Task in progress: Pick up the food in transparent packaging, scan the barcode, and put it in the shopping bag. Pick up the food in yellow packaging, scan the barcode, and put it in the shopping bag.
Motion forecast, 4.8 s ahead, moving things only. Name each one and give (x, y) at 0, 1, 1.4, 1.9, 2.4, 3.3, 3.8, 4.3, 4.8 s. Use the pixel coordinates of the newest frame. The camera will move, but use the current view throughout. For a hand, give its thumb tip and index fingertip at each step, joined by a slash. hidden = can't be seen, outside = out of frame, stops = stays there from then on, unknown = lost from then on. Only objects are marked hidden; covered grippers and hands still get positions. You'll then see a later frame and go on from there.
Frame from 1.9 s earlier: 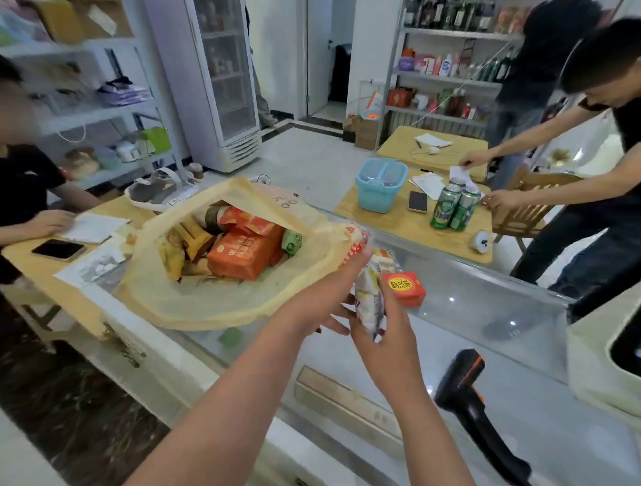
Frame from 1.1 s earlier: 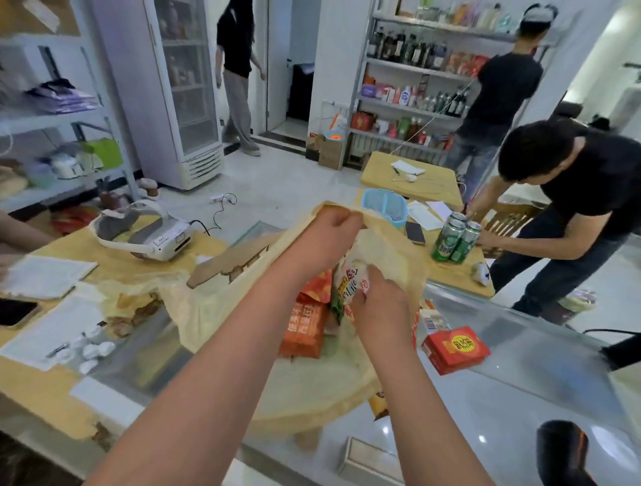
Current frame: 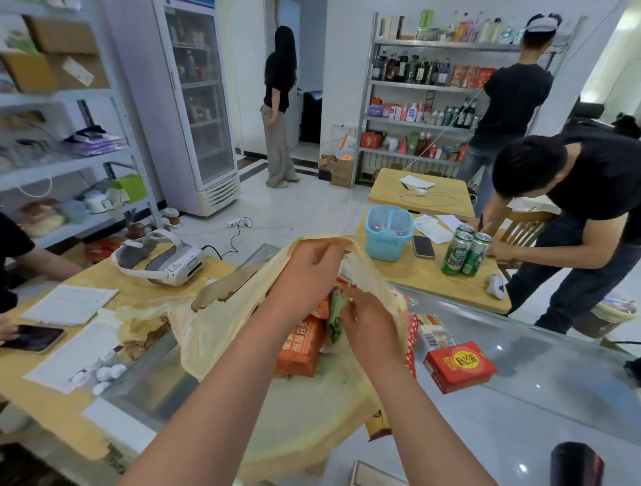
white printed snack packet: (347, 273) (329, 282) stops
yellow snack packet: (378, 425) (378, 425) (378, 425) (405, 405) (485, 428) (503, 481) outside outside outside
black handheld barcode scanner: (577, 468) (577, 468) (577, 468) (577, 468) (577, 468) (577, 468) (577, 468) outside outside
pale yellow plastic shopping bag: (290, 346) (288, 353) (299, 356) stops
left hand: (335, 245)/(350, 262) (393, 288)/(386, 284) (372, 322)/(387, 327) (380, 372)/(389, 379) (462, 380)/(452, 374) (523, 407)/(535, 450) (605, 455)/(566, 476) (534, 439)/(522, 477) (523, 435)/(512, 465)
right hand: (348, 302)/(346, 291) (449, 381)/(448, 387) (403, 432)/(411, 392) (410, 414)/(406, 403) (545, 447)/(510, 417) (564, 474)/(577, 462) (617, 483)/outside outside outside

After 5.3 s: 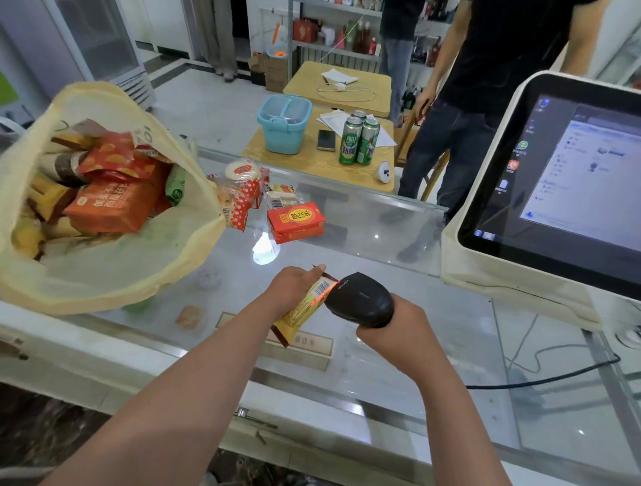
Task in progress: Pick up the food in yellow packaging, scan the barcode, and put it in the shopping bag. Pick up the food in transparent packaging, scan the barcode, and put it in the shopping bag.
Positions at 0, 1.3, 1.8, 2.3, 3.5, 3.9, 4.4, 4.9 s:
yellow snack packet: (304, 308) (305, 309) (308, 306) (229, 257) outside hidden hidden hidden
pale yellow plastic shopping bag: (105, 200) (105, 200) (105, 200) (105, 200) (148, 193) (142, 194) (97, 207) (110, 213)
left hand: (322, 264)/(313, 288) (322, 270)/(313, 290) (314, 256)/(307, 286) (208, 207)/(215, 226) outside outside (29, 112)/(59, 121) (217, 134)/(228, 142)
right hand: (365, 328)/(367, 318) (370, 327)/(372, 320) (351, 321)/(373, 287) (220, 274)/(229, 248) outside outside unknown

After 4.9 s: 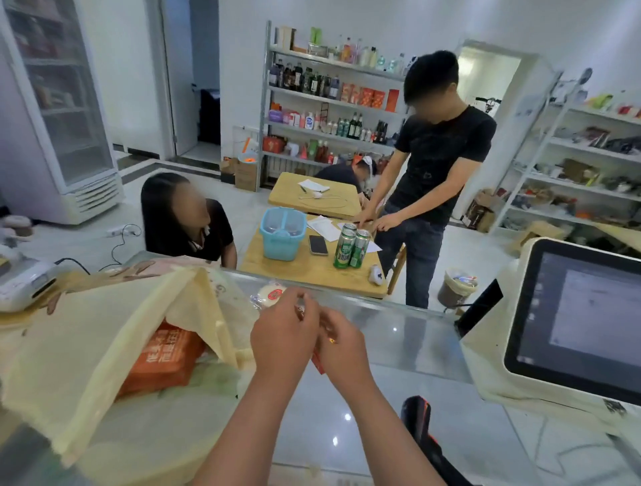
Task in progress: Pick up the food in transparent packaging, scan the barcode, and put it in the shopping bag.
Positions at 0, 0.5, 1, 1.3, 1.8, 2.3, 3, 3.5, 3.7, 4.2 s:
clear round rice cracker packet: (272, 295) (272, 295) (279, 294) (285, 284) (329, 271) (353, 308) (352, 360) (396, 365) (398, 381) (375, 380)
black handheld barcode scanner: (426, 439) (426, 439) (426, 439) (426, 439) (426, 439) (426, 439) (426, 439) (426, 439) (426, 439) (408, 436)
left hand: (306, 292)/(310, 295) (283, 282)/(288, 287) (263, 282)/(262, 287) (279, 281)/(270, 273) (329, 271)/(332, 268) (341, 291)/(345, 304) (366, 346)/(359, 338) (416, 354)/(390, 341) (410, 368)/(393, 356) (390, 371)/(375, 358)
right hand: (316, 326)/(303, 310) (321, 298)/(311, 286) (293, 287)/(293, 279) (299, 281)/(295, 271) (326, 269)/(328, 264) (362, 309)/(356, 298) (387, 395)/(389, 410) (454, 401)/(452, 406) (447, 415)/(447, 420) (419, 474)/(430, 440)

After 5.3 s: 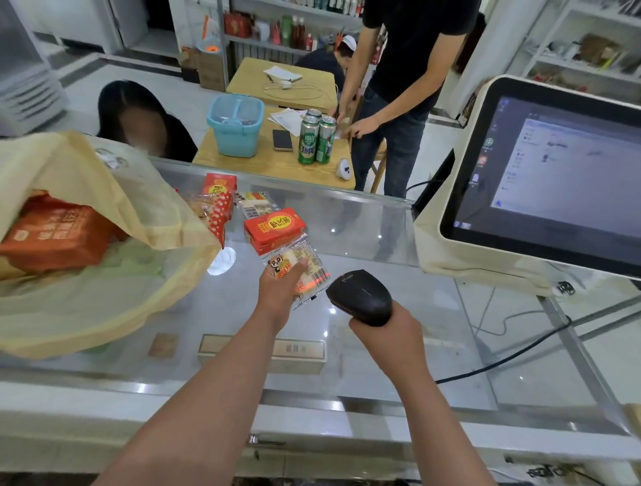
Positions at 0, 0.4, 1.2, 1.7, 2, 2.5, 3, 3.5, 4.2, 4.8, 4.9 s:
clear round rice cracker packet: (299, 271) (299, 270) (296, 277) (274, 274) (193, 252) (56, 264) (43, 189) (3, 158) outside hidden hidden
black handheld barcode scanner: (363, 302) (361, 300) (352, 303) stops
pale yellow plastic shopping bag: (90, 240) (90, 240) (90, 240) (90, 240) (90, 240) (107, 240) (70, 217) (76, 228) (68, 234) (35, 241) (35, 241)
left hand: (306, 259)/(296, 251) (305, 258)/(295, 251) (304, 269)/(293, 261) (264, 250)/(278, 251) (143, 238)/(159, 235) outside outside outside outside (133, 139)/(140, 164) (187, 157)/(183, 181)
right hand: (359, 320)/(371, 324) (356, 319)/(367, 321) (346, 326)/(360, 307) (260, 307)/(276, 253) (194, 280)/(185, 246) (65, 261)/(68, 247) (42, 188)/(76, 167) (13, 162)/(26, 154) outside (200, 230)/(179, 215) (242, 233)/(224, 216)

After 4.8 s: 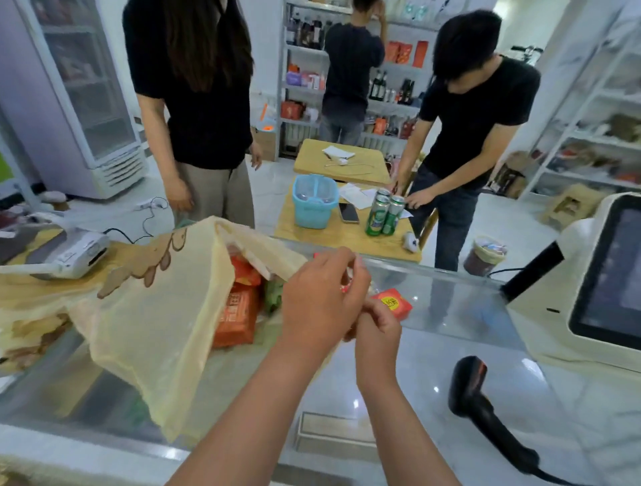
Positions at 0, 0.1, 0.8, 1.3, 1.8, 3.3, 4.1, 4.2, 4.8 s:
clear round rice cracker packet: (359, 280) (359, 280) (356, 274) (396, 278) (435, 323) (461, 347) (464, 350) stops
black handheld barcode scanner: (485, 413) (485, 413) (485, 413) (485, 413) (485, 413) (565, 438) (561, 437) (562, 437) (567, 440)
left hand: (356, 257)/(351, 274) (368, 263)/(364, 282) (351, 240)/(363, 245) (402, 260)/(383, 269) (430, 305)/(428, 307) (469, 337)/(450, 323) (470, 338)/(448, 326) (469, 339)/(448, 327) (468, 343)/(448, 332)
right hand: (359, 320)/(347, 308) (385, 321)/(373, 306) (355, 279)/(359, 277) (416, 303)/(409, 273) (453, 358)/(444, 363) (560, 460)/(573, 465) (551, 454)/(568, 461) (552, 454)/(573, 465) (556, 458)/(581, 472)

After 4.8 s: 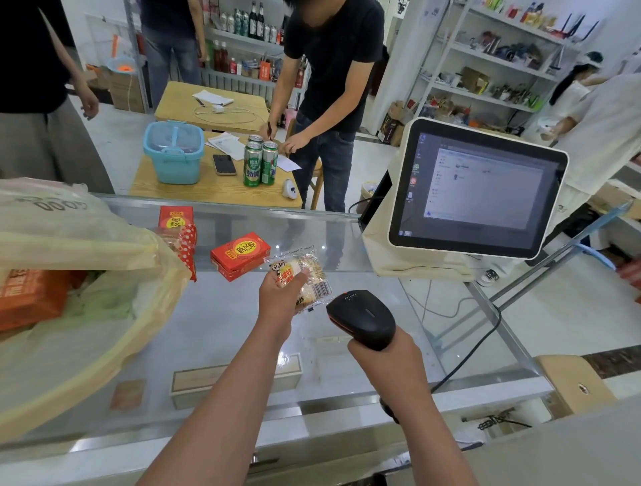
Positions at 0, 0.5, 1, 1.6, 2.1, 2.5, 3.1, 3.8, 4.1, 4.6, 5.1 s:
clear round rice cracker packet: (299, 279) (284, 282) (285, 282) (126, 338) (13, 243) hidden hidden outside stops
clear snack bag with red polka-dot edges: (181, 246) (181, 246) (181, 246) (181, 246) (181, 246) (181, 246) (181, 246) (181, 246) (166, 250) (235, 219) (270, 250)
black handheld barcode scanner: (365, 327) (343, 326) (323, 313) stops
pale yellow plastic shopping bag: (78, 296) (78, 296) (78, 296) (19, 296) outside outside outside outside stops
left hand: (306, 268)/(292, 263) (288, 270)/(277, 264) (270, 260)/(281, 264) outside/(33, 236) outside outside outside (152, 236)/(173, 234) (122, 238)/(143, 243) (226, 243)/(239, 266) (273, 239)/(271, 233)
right hand: (356, 343)/(369, 347) (333, 339)/(345, 322) (293, 309)/(313, 267) (130, 323)/(116, 323) (33, 231)/(28, 221) outside outside (197, 260)/(202, 258) (181, 258)/(188, 268) (271, 224)/(279, 227) (274, 284)/(270, 282)

